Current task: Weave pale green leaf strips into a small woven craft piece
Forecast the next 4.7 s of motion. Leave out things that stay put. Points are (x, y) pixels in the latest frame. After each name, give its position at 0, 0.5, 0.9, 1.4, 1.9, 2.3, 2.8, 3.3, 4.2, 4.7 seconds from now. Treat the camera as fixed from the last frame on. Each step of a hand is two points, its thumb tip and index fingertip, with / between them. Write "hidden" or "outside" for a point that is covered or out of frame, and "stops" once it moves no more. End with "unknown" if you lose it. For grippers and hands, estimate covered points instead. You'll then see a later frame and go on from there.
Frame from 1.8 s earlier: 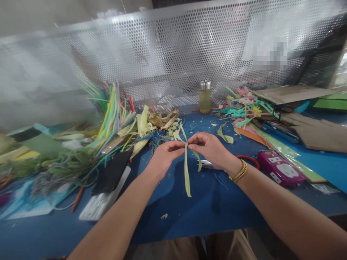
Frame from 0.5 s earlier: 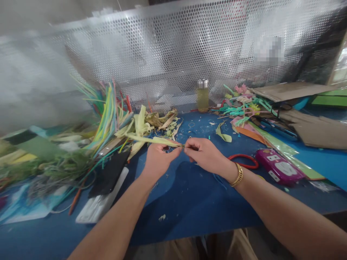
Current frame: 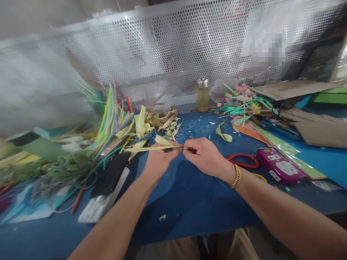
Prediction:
pale green leaf strip weave: (181, 147) (180, 143) (182, 149) (180, 149) (186, 152) (186, 153) (187, 150) (182, 144) (180, 146) (183, 145)
left hand: (182, 148)/(182, 148) (181, 145)/(181, 141) (183, 149)/(181, 148) (182, 149)/(179, 148) (188, 155)/(186, 156) (189, 157)/(188, 155) (185, 152)/(184, 146) (183, 145)/(181, 144) (181, 147)/(181, 145) (182, 148)/(179, 140)
right hand: (188, 152)/(191, 158) (188, 142)/(186, 140) (186, 147)/(187, 151) (187, 146)/(189, 151) (183, 147)/(184, 149) (185, 143)/(188, 146) (188, 136)/(191, 140) (187, 137)/(193, 141) (187, 150)/(194, 158) (193, 133)/(196, 146)

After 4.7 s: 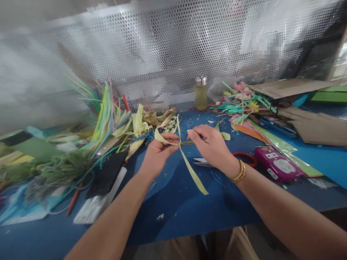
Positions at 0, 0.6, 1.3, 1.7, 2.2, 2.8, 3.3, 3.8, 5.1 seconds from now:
left hand: (180, 147)/(176, 139) (176, 142)/(176, 138) (178, 143)/(177, 141) (179, 143)/(179, 141) (178, 149)/(179, 147) (181, 145)/(178, 143) (179, 146)/(179, 144) (180, 143)/(183, 141) (184, 148)/(184, 151)
right hand: (190, 132)/(194, 145) (183, 142)/(180, 136) (181, 143)/(180, 142) (181, 143)/(182, 141) (185, 147)/(181, 149) (184, 146)/(183, 147) (182, 147)/(181, 149) (183, 146)/(185, 140) (182, 142)/(184, 136)

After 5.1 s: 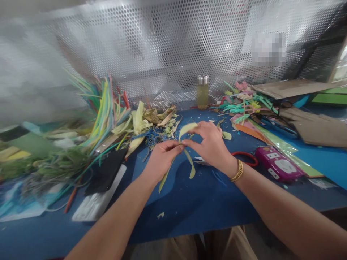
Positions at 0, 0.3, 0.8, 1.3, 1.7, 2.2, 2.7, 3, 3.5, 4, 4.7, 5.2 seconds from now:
pale green leaf strip weave: (182, 144) (185, 148) (187, 149) (180, 145) (180, 149) (183, 142) (186, 133) (182, 136) (173, 136) (178, 142) (184, 147) (183, 146)
left hand: (186, 146)/(186, 150) (188, 152)/(188, 155) (189, 151)/(188, 157) (184, 148)/(181, 152) (182, 152)/(180, 155) (182, 146)/(184, 146) (175, 142)/(181, 137) (183, 145)/(177, 140) (174, 137)/(166, 133) (181, 142)/(176, 137) (184, 152)/(182, 149) (184, 151)/(182, 149)
right hand: (183, 141)/(186, 134) (183, 143)/(180, 141) (185, 134)/(185, 137) (183, 143)/(183, 144) (184, 145)/(186, 150) (187, 140)/(189, 144) (192, 132)/(192, 134) (186, 135)/(187, 139) (183, 145)/(180, 139) (183, 142)/(185, 132) (189, 147)/(187, 154) (186, 146)/(185, 152)

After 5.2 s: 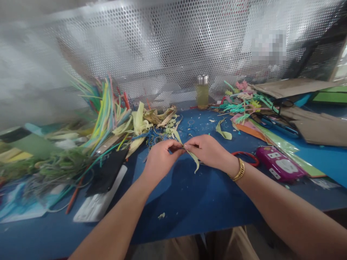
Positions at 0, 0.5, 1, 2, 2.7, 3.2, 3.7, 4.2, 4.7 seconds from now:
pale green leaf strip weave: (184, 147) (184, 143) (175, 138) (185, 143) (187, 137) (187, 136) (188, 136) (182, 138) (184, 139)
left hand: (185, 151)/(183, 149) (182, 146)/(184, 147) (173, 140)/(173, 144) (188, 148)/(185, 155) (186, 145)/(185, 146) (185, 143)/(186, 146) (186, 144)/(186, 148) (183, 141)/(183, 141) (186, 145)/(183, 137)
right hand: (187, 146)/(186, 153) (187, 142)/(186, 149) (198, 125)/(195, 130) (186, 135)/(189, 138) (181, 140)/(185, 149) (183, 138)/(186, 146) (182, 142)/(184, 146) (191, 129)/(189, 138) (183, 139)/(186, 139)

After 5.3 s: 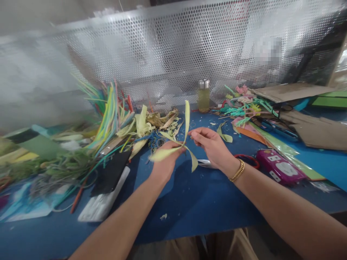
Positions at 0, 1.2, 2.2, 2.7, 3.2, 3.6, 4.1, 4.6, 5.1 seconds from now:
pale green leaf strip weave: (184, 145) (184, 143) (183, 145) (179, 142) (177, 141) (181, 142) (178, 141) (173, 140) (168, 138)
left hand: (187, 148)/(185, 145) (187, 146)/(187, 145) (187, 147)/(186, 147) (180, 140)/(183, 147) (181, 143)/(182, 144) (184, 146)/(184, 151) (182, 142)/(182, 144) (176, 139)/(175, 144) (171, 136)/(171, 140)
right hand: (193, 134)/(191, 135) (191, 133)/(195, 144) (186, 146)/(181, 147) (190, 141)/(189, 144) (192, 143)/(192, 142) (197, 145)/(192, 144) (184, 152)/(187, 155) (181, 155)/(183, 159) (180, 156)/(186, 161)

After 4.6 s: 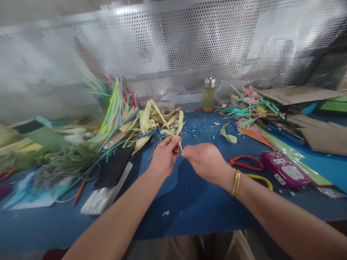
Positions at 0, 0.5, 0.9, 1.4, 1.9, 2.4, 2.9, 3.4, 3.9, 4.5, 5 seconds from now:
pale green leaf strip weave: (178, 137) (173, 135) (181, 136) (185, 136) (185, 137) (187, 138) (190, 142) stops
left hand: (182, 136)/(179, 141) (177, 133)/(176, 137) (184, 137)/(184, 140) (185, 139)/(180, 139) (187, 142)/(182, 140) (187, 141)/(184, 140) (190, 143)/(190, 143) (189, 143)/(189, 142) (193, 144)/(190, 141) (191, 143)/(189, 141) (184, 137)/(189, 143)
right hand: (186, 153)/(187, 157) (185, 154)/(190, 159) (184, 152)/(191, 140) (193, 143)/(194, 141) (197, 141)/(196, 146) (194, 141)/(191, 143) stops

